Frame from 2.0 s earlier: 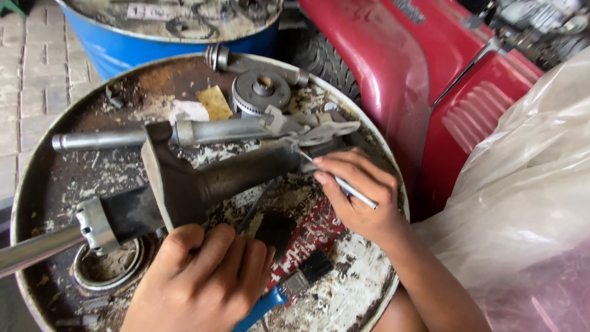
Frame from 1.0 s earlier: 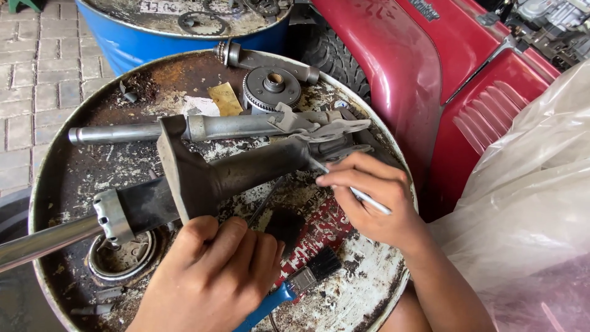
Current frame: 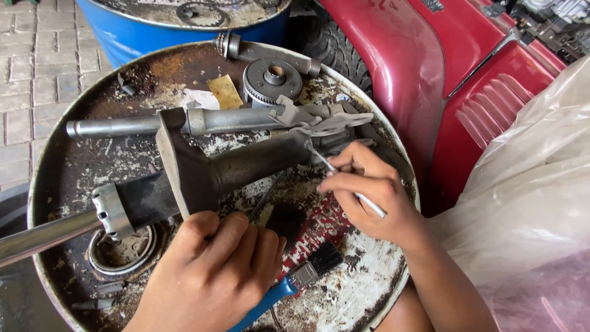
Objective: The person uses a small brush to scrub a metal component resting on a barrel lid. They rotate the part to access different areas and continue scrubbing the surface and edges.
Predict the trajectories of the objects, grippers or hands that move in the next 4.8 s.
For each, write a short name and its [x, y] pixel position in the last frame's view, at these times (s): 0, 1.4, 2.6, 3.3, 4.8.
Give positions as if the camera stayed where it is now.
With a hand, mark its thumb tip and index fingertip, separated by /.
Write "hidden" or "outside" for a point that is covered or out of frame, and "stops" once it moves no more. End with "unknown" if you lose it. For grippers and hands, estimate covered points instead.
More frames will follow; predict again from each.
small white-handled brush: [344, 180] [342, 187] [338, 188] [336, 190] [343, 183]
right hand: [336, 181]/[320, 191] [326, 194]/[319, 203] [321, 196]/[314, 201] [321, 194]/[313, 201] [329, 187]/[321, 194]

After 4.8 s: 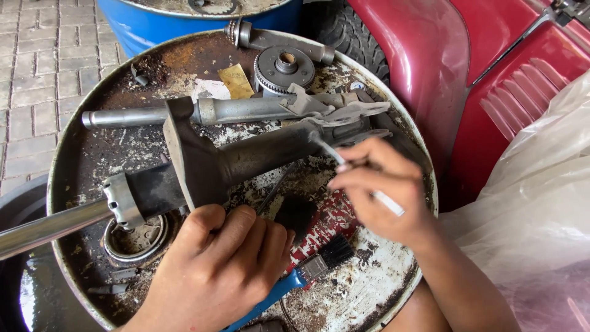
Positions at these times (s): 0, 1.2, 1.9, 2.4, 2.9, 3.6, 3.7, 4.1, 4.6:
small white-handled brush: [356, 174] [356, 179] [363, 189] [359, 181] [361, 174] [357, 179] [362, 184] [356, 173] [361, 178]

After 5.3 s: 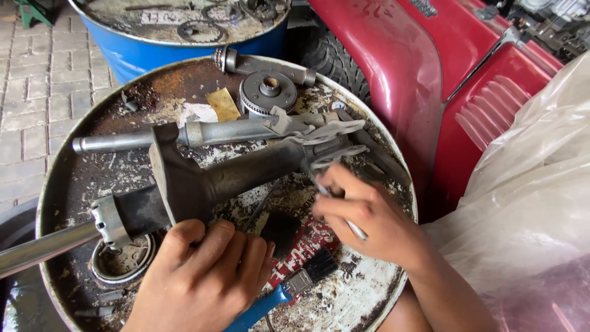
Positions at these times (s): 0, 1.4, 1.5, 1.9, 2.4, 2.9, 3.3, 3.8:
small white-handled brush: [334, 201] [342, 185] [337, 198] [343, 205] [343, 180] [336, 193] [334, 197] [333, 198]
left hand: [268, 237]/[238, 271] [276, 237]/[241, 262] [276, 239]/[241, 261] [274, 238]/[237, 263] [277, 241]/[241, 269] [283, 242]/[243, 264] stops
right hand: [321, 207]/[318, 213] [324, 202]/[318, 205] [323, 207]/[318, 213] [331, 210]/[322, 222] [326, 192]/[311, 187] [324, 197]/[309, 192] [321, 203]/[307, 201] [320, 200]/[308, 196]

